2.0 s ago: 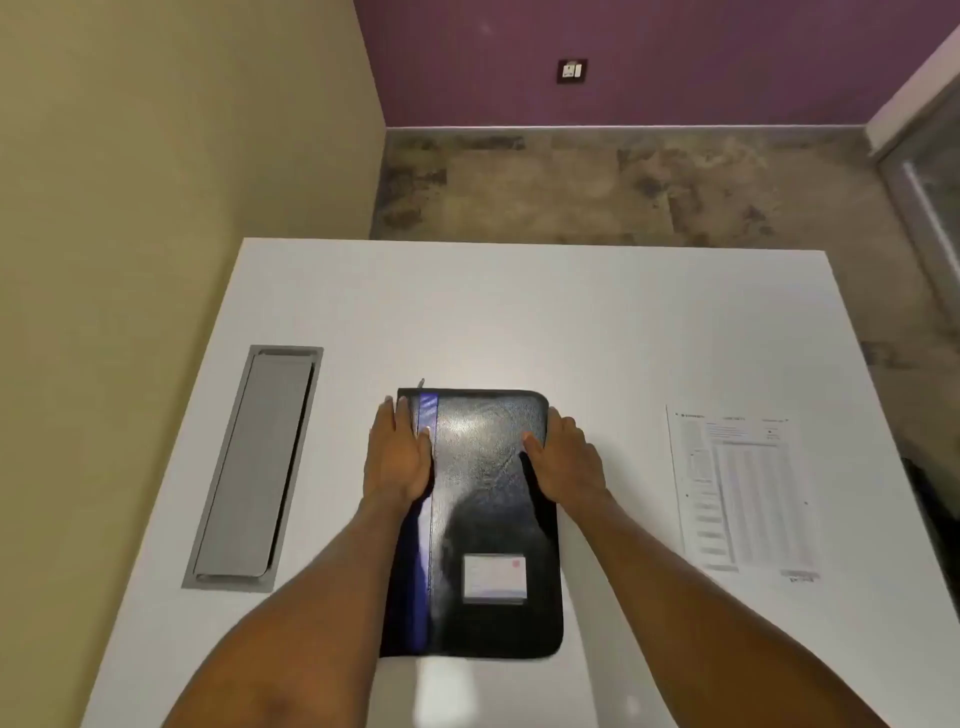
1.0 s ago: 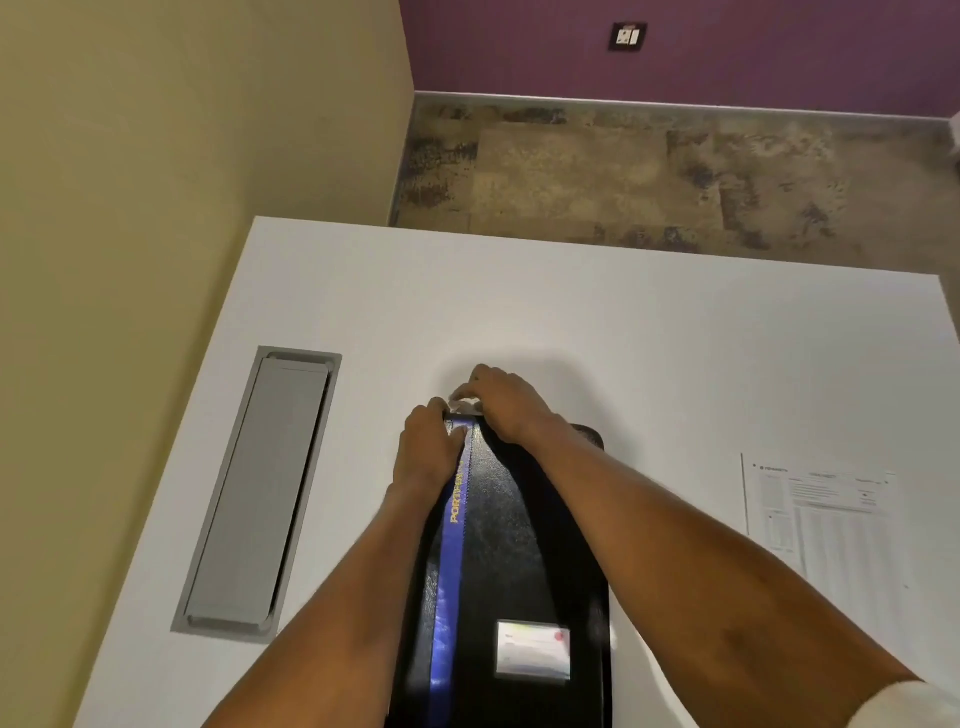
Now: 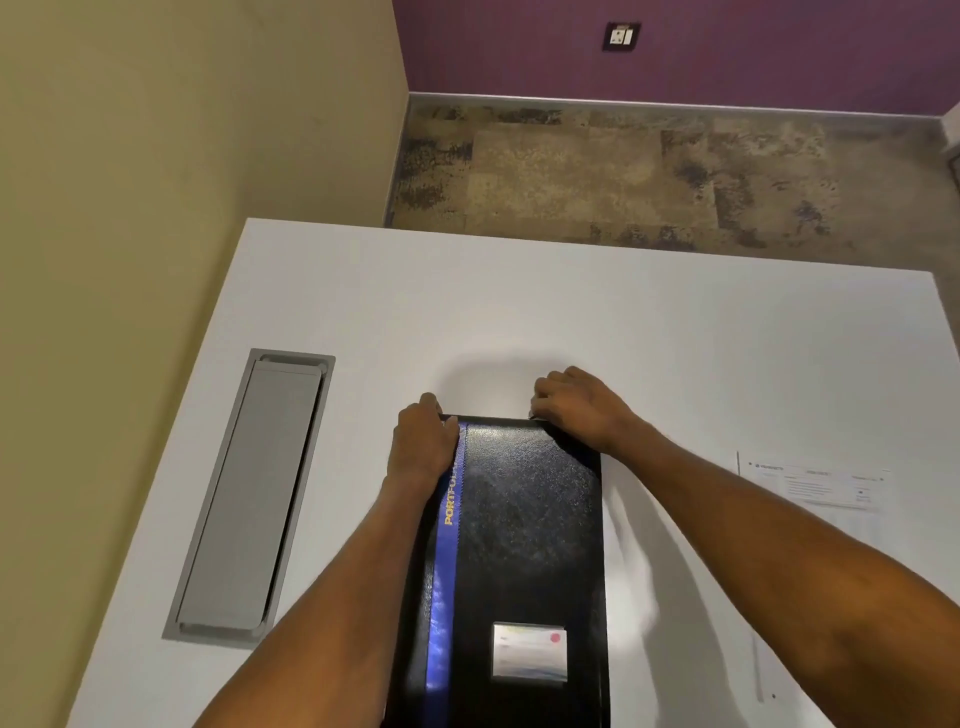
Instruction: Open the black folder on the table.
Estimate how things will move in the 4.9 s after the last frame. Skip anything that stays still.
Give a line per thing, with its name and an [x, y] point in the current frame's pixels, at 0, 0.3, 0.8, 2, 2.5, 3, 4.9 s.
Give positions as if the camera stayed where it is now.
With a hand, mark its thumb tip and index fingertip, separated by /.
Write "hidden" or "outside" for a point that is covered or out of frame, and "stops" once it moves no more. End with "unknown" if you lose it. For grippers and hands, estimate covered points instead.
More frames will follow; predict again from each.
black zippered portfolio folder: [506, 570] [506, 573] [520, 571] [534, 584] [532, 585] [511, 581] [505, 587]
left hand: [450, 416]/[438, 421] [456, 418]/[441, 424] [554, 438]/[552, 394] [588, 434]/[586, 425] [583, 442]/[584, 422] [600, 712]/[629, 628] outside/[593, 708]
right hand: [538, 414]/[535, 415] [601, 429]/[598, 431] [615, 462]/[607, 468] [618, 573]/[620, 558] [615, 693]/[619, 686] [621, 698]/[613, 708] outside

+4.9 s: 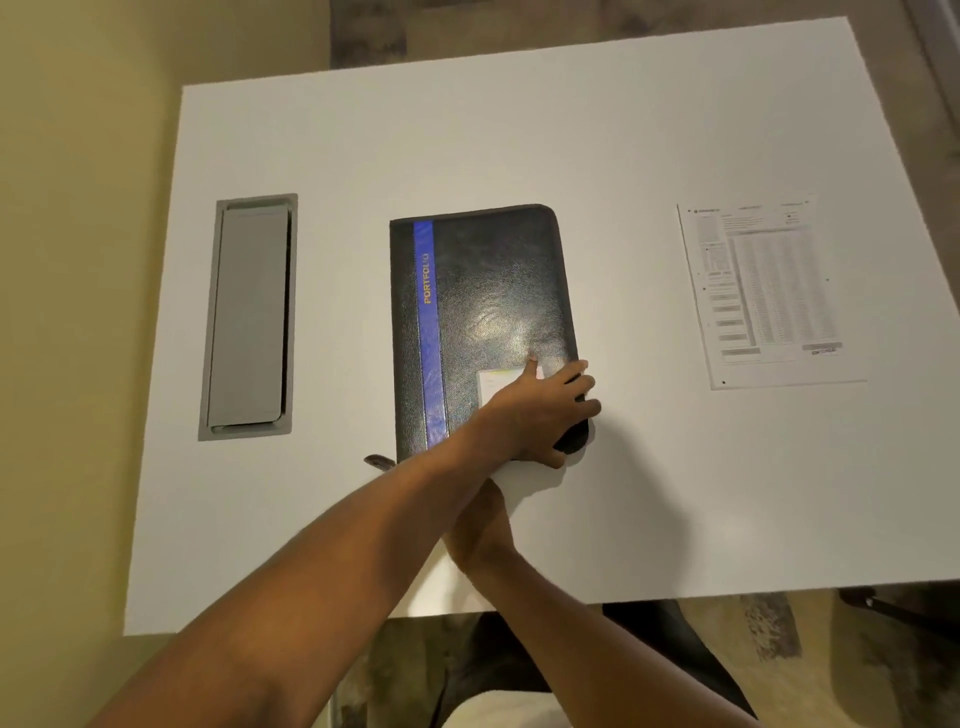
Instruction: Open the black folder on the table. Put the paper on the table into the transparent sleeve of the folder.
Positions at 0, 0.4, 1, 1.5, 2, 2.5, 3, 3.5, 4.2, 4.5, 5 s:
black zippered portfolio folder: [483, 330] [480, 327] [453, 355] [389, 354] [400, 353] [406, 358] [396, 358] stops
left hand: [555, 458]/[572, 408] [566, 461]/[580, 399] [423, 376]/[404, 383] [206, 384]/[196, 357] [280, 445]/[236, 424] [307, 450]/[257, 428] [410, 389]/[375, 358] [686, 307]/[647, 277] [750, 302]/[736, 286] [731, 279]/[695, 300] [715, 293]/[728, 288]
right hand: [439, 503]/[441, 490] [545, 486]/[546, 479] [556, 472]/[549, 414] [579, 469]/[564, 412] [593, 464]/[581, 413] [596, 465]/[587, 413] [636, 403]/[623, 367] [801, 306]/[804, 276] [828, 286]/[843, 272] stops

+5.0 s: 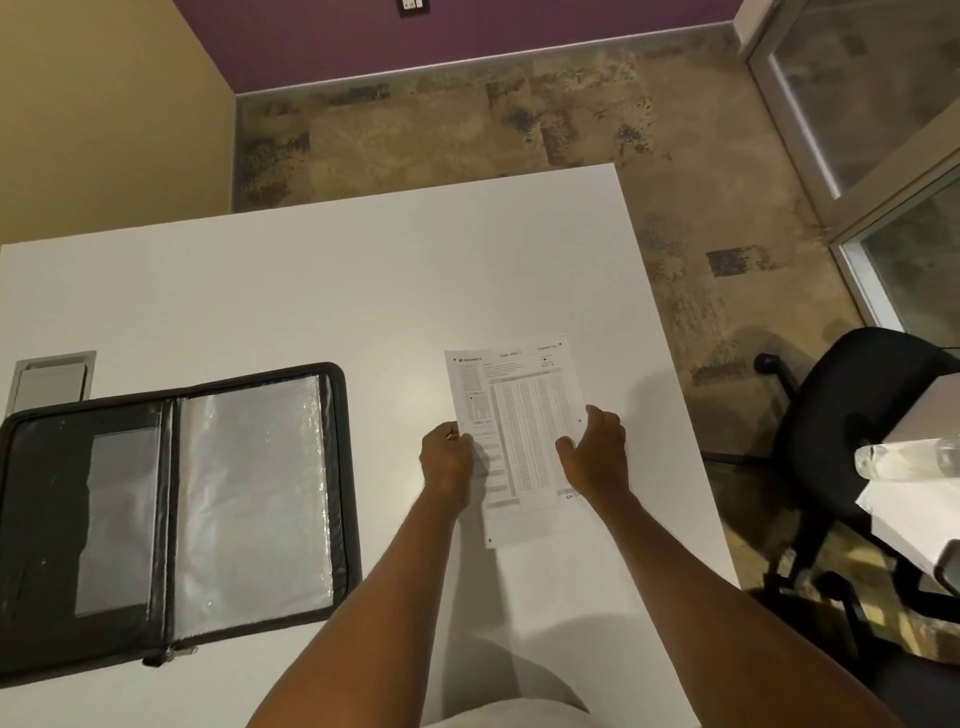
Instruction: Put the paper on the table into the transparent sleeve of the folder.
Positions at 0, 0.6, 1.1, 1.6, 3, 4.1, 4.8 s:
printed white paper sheets: [522, 435] [499, 422] [473, 431] [480, 451] [285, 437] [296, 378] [262, 295]
left hand: [463, 446]/[476, 440] [428, 427]/[436, 410] [435, 435]/[427, 403] [444, 467]/[435, 436] [231, 458]/[245, 437] [182, 405]/[190, 407] [198, 410]/[205, 402]
right hand: [564, 441]/[590, 412] [537, 418]/[530, 392] [509, 441]/[513, 425] [508, 467]/[524, 450] [300, 437]/[303, 418] [302, 379]/[311, 366] [271, 308]/[274, 294]

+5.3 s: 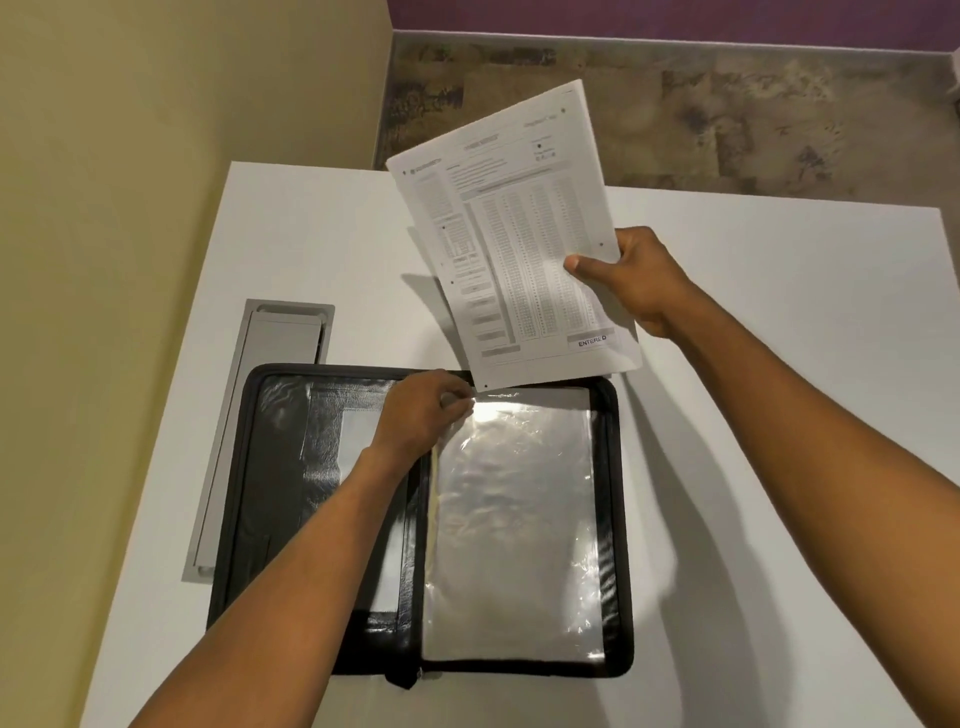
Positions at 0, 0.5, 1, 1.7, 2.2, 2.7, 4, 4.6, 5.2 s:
printed white paper sheets: [518, 248] [474, 261] [466, 288] [473, 306] [483, 313] [498, 329] [510, 353] [502, 405] [520, 480]
left hand: [474, 402]/[472, 398] [472, 406]/[471, 403] [518, 403]/[511, 397] [559, 434]/[572, 429] [569, 437]/[575, 420] [572, 416]/[578, 413] [585, 385]/[584, 392] [582, 387]/[584, 393] [586, 394]/[589, 402]
right hand: [567, 259]/[567, 243] [527, 267]/[521, 258] [505, 294]/[500, 288] [507, 304]/[503, 291] [519, 311]/[518, 305] [525, 321]/[530, 321] [574, 313]/[582, 320] [575, 363]/[570, 355] [572, 370]/[560, 374]

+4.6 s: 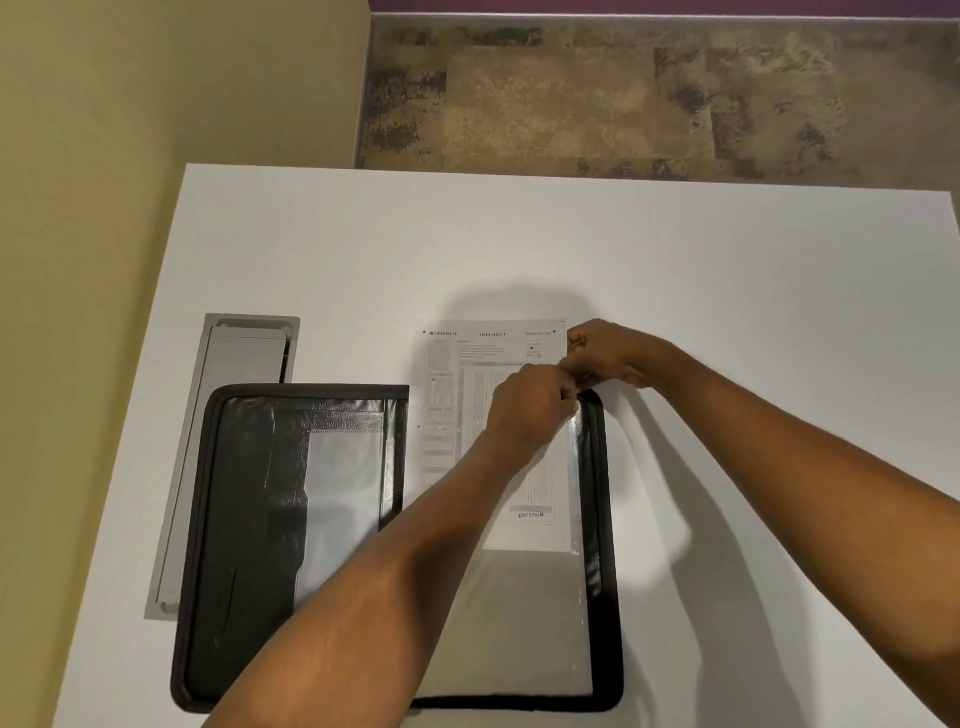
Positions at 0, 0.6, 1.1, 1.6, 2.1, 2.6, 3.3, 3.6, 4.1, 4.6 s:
printed white paper sheets: [483, 420] [503, 501] [500, 527] [497, 532] [495, 547] [494, 557] stops
left hand: [566, 402]/[568, 408] [570, 409]/[573, 418] [549, 400]/[556, 398] [504, 417]/[502, 401] [439, 416]/[445, 422] [438, 416]/[440, 426] [463, 409]/[466, 399] [466, 491]/[468, 448] [489, 563]/[484, 491] [417, 526]/[387, 469]
right hand: [559, 376]/[554, 366] [555, 384]/[542, 388] [570, 411]/[569, 405] [560, 414]/[561, 417] [558, 412]/[563, 418] [559, 423]/[564, 426] [580, 421]/[578, 430] [589, 421]/[582, 422] [524, 553]/[538, 495] [550, 614]/[568, 548]

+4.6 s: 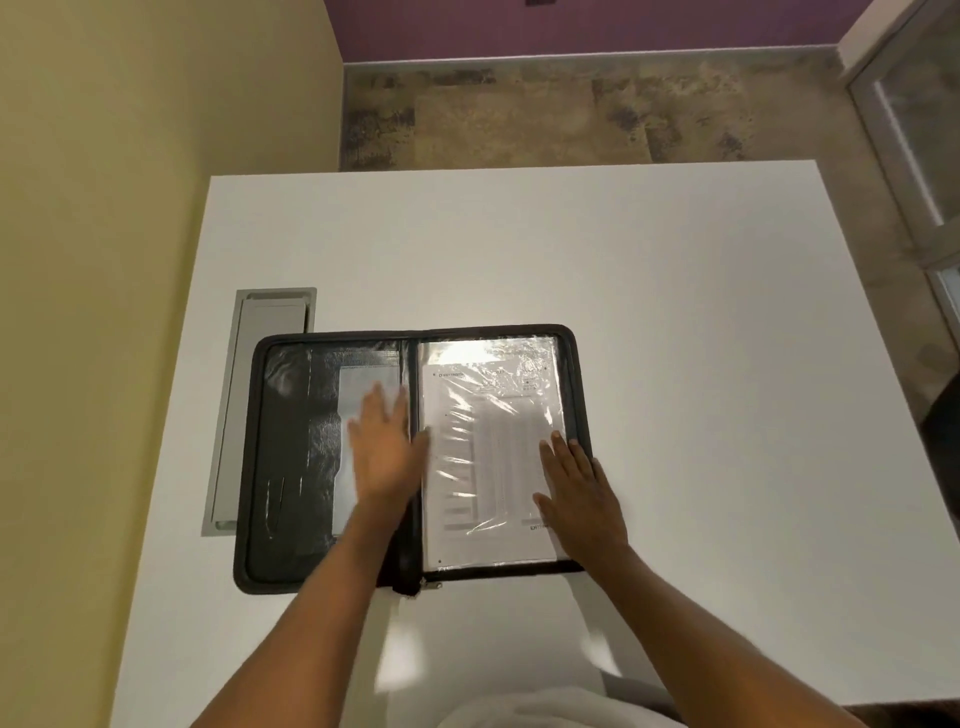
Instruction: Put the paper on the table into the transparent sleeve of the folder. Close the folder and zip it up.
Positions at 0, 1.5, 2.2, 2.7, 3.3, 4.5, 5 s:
black zippered portfolio folder: [417, 453] [416, 456] [499, 464] [509, 445] stops
left hand: [428, 427]/[400, 386] [245, 424]/[233, 447] [497, 439]/[505, 412] [538, 492]/[537, 426] [466, 530]/[450, 486] [435, 604]/[433, 629] [430, 607]/[436, 607]
right hand: [540, 491]/[550, 438] [526, 486]/[543, 434] [519, 463]/[516, 426] [572, 473]/[591, 442] [569, 532]/[575, 478] [487, 601]/[488, 610] [612, 584]/[608, 593]

